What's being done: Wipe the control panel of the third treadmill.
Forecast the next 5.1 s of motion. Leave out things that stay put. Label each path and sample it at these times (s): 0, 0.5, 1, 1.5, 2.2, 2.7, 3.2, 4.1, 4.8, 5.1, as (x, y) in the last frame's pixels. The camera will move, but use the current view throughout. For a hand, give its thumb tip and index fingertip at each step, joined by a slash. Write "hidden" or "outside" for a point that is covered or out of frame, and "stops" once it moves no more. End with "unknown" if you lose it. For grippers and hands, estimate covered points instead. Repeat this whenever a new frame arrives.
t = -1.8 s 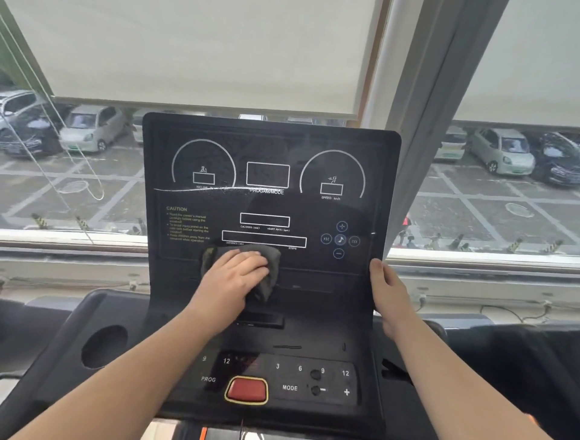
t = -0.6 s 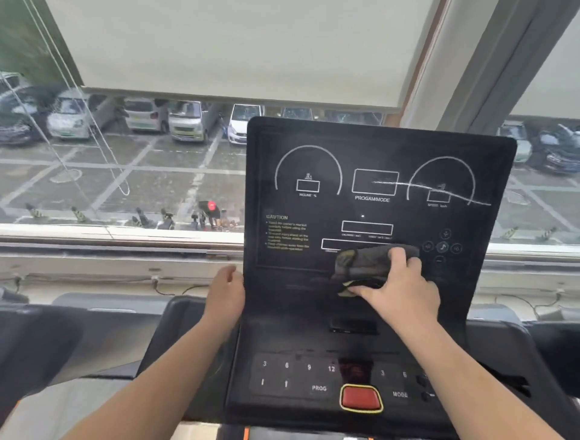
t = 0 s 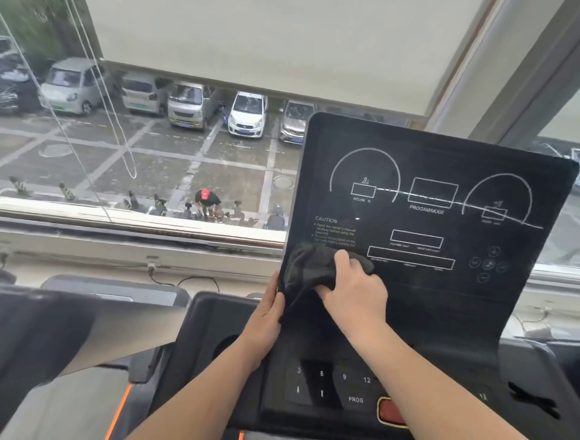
dark gray and green rag: (319, 266) (312, 224) (321, 289) (287, 291) (370, 304) (339, 297) (375, 306) (354, 299) (268, 345) (282, 358)
left hand: (281, 290)/(280, 269) (278, 291)/(280, 270) (281, 308)/(281, 277) (282, 325)/(290, 299) (297, 302)/(299, 281) (304, 315)/(312, 302) (335, 316)/(341, 298) (339, 326)/(350, 320) (242, 344)/(254, 335) (252, 348)/(259, 347)
right hand: (317, 301)/(341, 269) (324, 239)/(328, 217) (344, 308)/(330, 285) (306, 304)/(293, 293) (394, 314)/(379, 296) (357, 321)/(351, 303) (398, 320)/(385, 302) (368, 315)/(361, 298) (278, 347)/(271, 330) (307, 376)/(295, 354)

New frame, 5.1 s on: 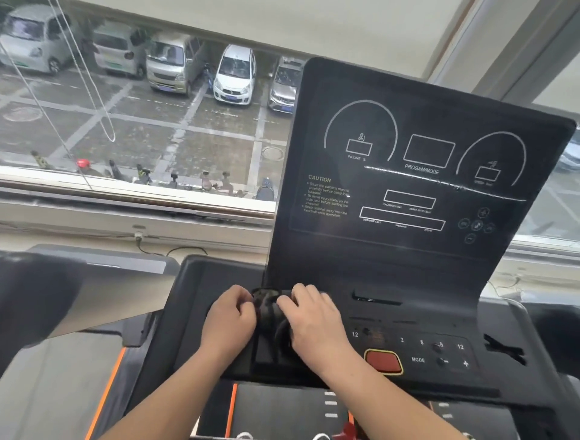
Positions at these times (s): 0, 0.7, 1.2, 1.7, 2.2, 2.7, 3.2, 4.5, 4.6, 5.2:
dark gray and green rag: (274, 315) (290, 315) (314, 274) (284, 334) (292, 312) (296, 300) (284, 282) (311, 344) (322, 339) (330, 299)
left hand: (244, 306)/(251, 305) (251, 310)/(258, 300) (252, 311)/(259, 303) (249, 310)/(257, 302) (252, 311)/(260, 304) (252, 311)/(261, 305) (251, 309)/(259, 304) (255, 306)/(263, 297) (279, 308)/(283, 298) (341, 303)/(331, 286)
right hand: (298, 331)/(286, 311) (293, 329)/(306, 304) (331, 287)/(331, 267) (291, 338)/(297, 326) (301, 321)/(305, 302) (310, 309)/(311, 287) (301, 300)/(297, 276) (307, 345)/(316, 340) (314, 342)/(320, 337) (373, 333)/(368, 312)

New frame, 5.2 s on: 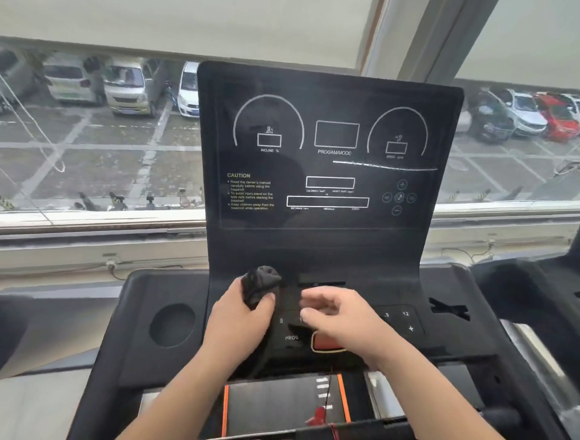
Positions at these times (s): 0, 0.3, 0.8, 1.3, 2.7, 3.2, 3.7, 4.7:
dark gray and green rag: (261, 289) (289, 305) (354, 314) (381, 309) (434, 315) (438, 328) (433, 323) (409, 286)
left hand: (271, 291)/(261, 276) (292, 317)/(283, 303) (337, 323)/(344, 307) (362, 310)/(373, 290) (417, 319)/(434, 303) (421, 337)/(440, 320) (422, 333)/(435, 313) (396, 297)/(409, 275)
right hand: (304, 313)/(299, 294) (382, 292)/(381, 278) (417, 288)/(415, 277) (435, 294)/(421, 279) (445, 291)/(429, 279) (443, 293)/(426, 281) (437, 289)/(424, 280) (427, 289)/(416, 291)

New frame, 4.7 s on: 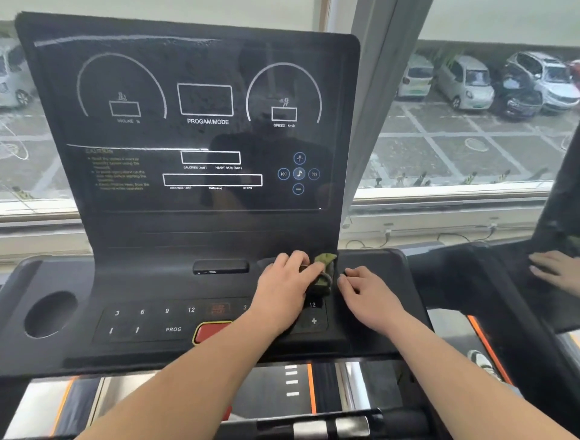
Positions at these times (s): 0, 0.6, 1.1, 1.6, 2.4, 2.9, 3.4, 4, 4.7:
dark gray and green rag: (317, 274) (344, 365) (311, 282) (319, 363) (187, 259) (171, 307) (222, 299) (326, 281) (256, 227)
left hand: (302, 286)/(319, 262) (330, 366)/(341, 351) (301, 292)/(314, 270) (307, 357)/(316, 347) (162, 261)/(193, 245) (151, 319)/(175, 292) (204, 298)/(231, 280) (308, 288)/(330, 266) (224, 256)/(247, 230)
right hand: (340, 277)/(337, 279) (343, 272)/(343, 276) (343, 270)/(343, 283) (340, 271)/(343, 281) (246, 260)/(246, 282) (222, 275)/(224, 297) (296, 278)/(313, 267) (350, 234)/(342, 233) (275, 224)/(269, 223)

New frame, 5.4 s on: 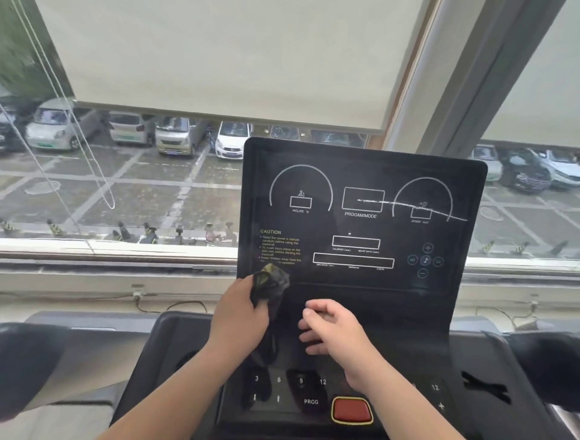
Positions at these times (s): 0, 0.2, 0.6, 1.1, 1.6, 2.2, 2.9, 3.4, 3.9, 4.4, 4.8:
dark gray and green rag: (269, 290) (327, 291) (449, 267) (450, 198) (416, 175) (294, 224) (262, 273) (247, 289) (243, 359) outside outside
left hand: (264, 296)/(272, 282) (321, 309)/(333, 271) (368, 265)/(380, 247) (381, 225)/(402, 213) (355, 216)/(374, 213) (241, 210)/(236, 184) (221, 274)/(220, 248) (213, 321)/(213, 294) (222, 363)/(226, 347) (221, 371)/(227, 364) (204, 426)/(219, 427)
right hand: (306, 311)/(305, 305) (306, 287)/(312, 281) (453, 248)/(463, 251) (435, 212)/(460, 194) (409, 191)/(427, 167) (308, 249)/(299, 217) (260, 304)/(264, 270) (252, 310)/(257, 286) (250, 375)/(254, 351) outside outside/(262, 427)

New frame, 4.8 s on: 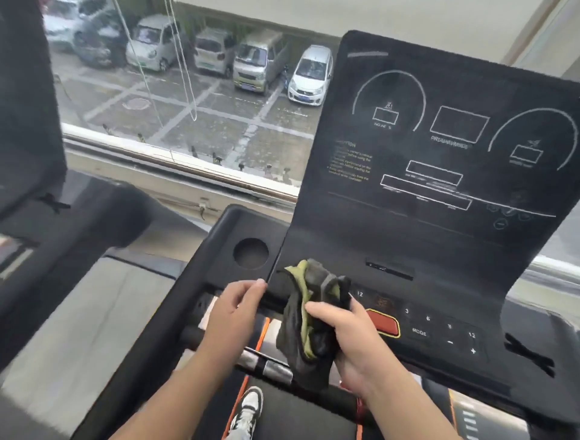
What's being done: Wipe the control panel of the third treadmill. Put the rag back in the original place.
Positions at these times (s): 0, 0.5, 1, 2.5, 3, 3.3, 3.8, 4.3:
dark gray and green rag: (310, 319) outside hidden hidden hidden hidden hidden hidden
left hand: (257, 282)/(268, 288) outside unknown
right hand: (307, 311)/(304, 296) outside unknown

